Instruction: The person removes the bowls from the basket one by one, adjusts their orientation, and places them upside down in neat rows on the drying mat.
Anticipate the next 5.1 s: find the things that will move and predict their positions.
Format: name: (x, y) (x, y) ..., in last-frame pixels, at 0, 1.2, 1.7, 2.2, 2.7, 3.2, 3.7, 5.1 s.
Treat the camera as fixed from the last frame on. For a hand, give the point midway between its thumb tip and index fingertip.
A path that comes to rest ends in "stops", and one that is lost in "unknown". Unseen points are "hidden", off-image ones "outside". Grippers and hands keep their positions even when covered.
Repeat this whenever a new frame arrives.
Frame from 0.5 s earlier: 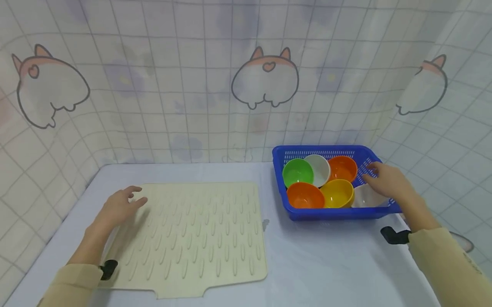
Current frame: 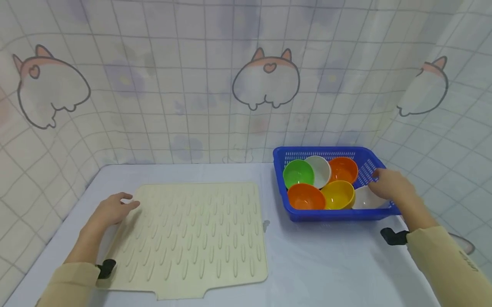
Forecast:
white bowl: (370, 199) (368, 195) (367, 190) (366, 185) (365, 180) (344, 181) (318, 178) (245, 206)
left hand: (138, 198) (132, 210) stops

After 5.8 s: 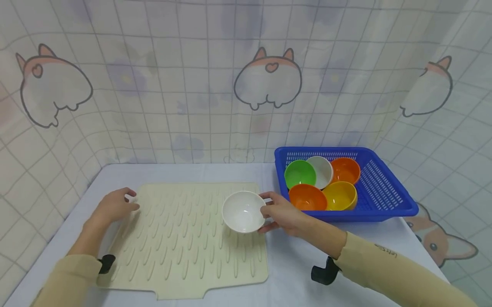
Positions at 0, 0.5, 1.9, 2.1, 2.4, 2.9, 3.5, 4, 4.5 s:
white bowl: (244, 212) (242, 214) (240, 214) (239, 215) (237, 216) (236, 220) (236, 220) (237, 226) (239, 228)
left hand: (142, 199) (196, 194) (225, 204) (225, 204) (223, 204) (224, 209) (230, 227) (231, 235) (234, 238)
right hand: (257, 203) (255, 205) (255, 206) (253, 206) (250, 203) (249, 199) (247, 201) (246, 206) (247, 210)

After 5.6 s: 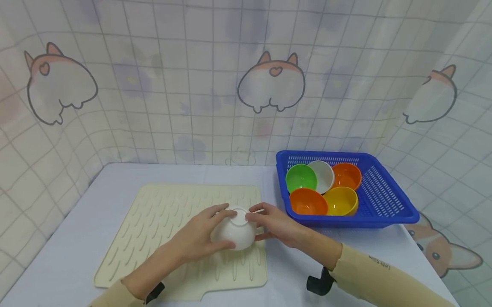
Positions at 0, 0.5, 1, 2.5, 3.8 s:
white bowl: (236, 229) (232, 225) (227, 224) (166, 197) (165, 200)
left hand: (235, 227) (230, 224) (224, 221) (165, 197) (165, 194)
right hand: (246, 211) (239, 214) (231, 220) (174, 195) (203, 229)

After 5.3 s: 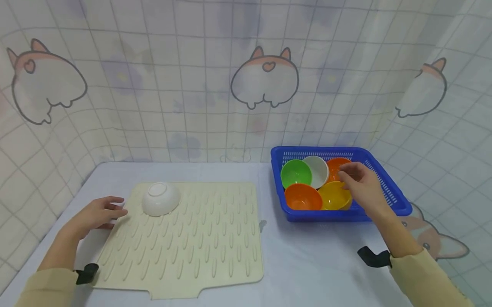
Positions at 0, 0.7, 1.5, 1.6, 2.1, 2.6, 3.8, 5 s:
yellow bowl: (335, 196) (335, 196) (335, 197) (336, 197) (340, 194) (343, 187) (300, 177) (261, 185)
right hand: (336, 169) (340, 180) (340, 185) (340, 185) (346, 184) (350, 177) (311, 169) (273, 178)

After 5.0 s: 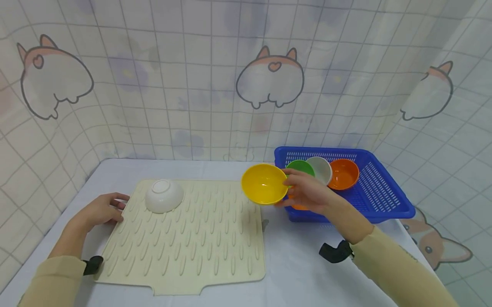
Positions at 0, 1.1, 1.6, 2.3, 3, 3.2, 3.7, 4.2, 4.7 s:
yellow bowl: (264, 184) (240, 202) (236, 211) (235, 214) (234, 214) (234, 214) (235, 212) (232, 215) (230, 217)
left hand: (129, 207) (129, 207) (137, 203) (183, 204) (219, 200) (221, 201) (222, 199) (220, 207) (223, 222)
right hand: (277, 177) (255, 191) (249, 200) (249, 205) (249, 205) (248, 205) (248, 199) stops

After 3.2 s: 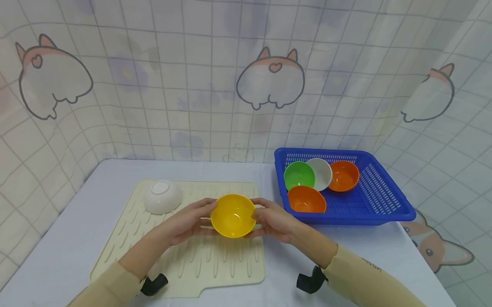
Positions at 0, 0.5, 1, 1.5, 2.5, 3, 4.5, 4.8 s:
yellow bowl: (234, 216) (234, 213) (231, 217) (229, 218) (234, 224) (235, 223) (228, 222) (222, 213)
left hand: (221, 202) (222, 200) (219, 208) (223, 224) (232, 231) (234, 226) (226, 222) (220, 213)
right hand: (248, 207) (247, 201) (247, 199) (246, 200) (243, 208) (245, 208) (234, 218) (228, 208)

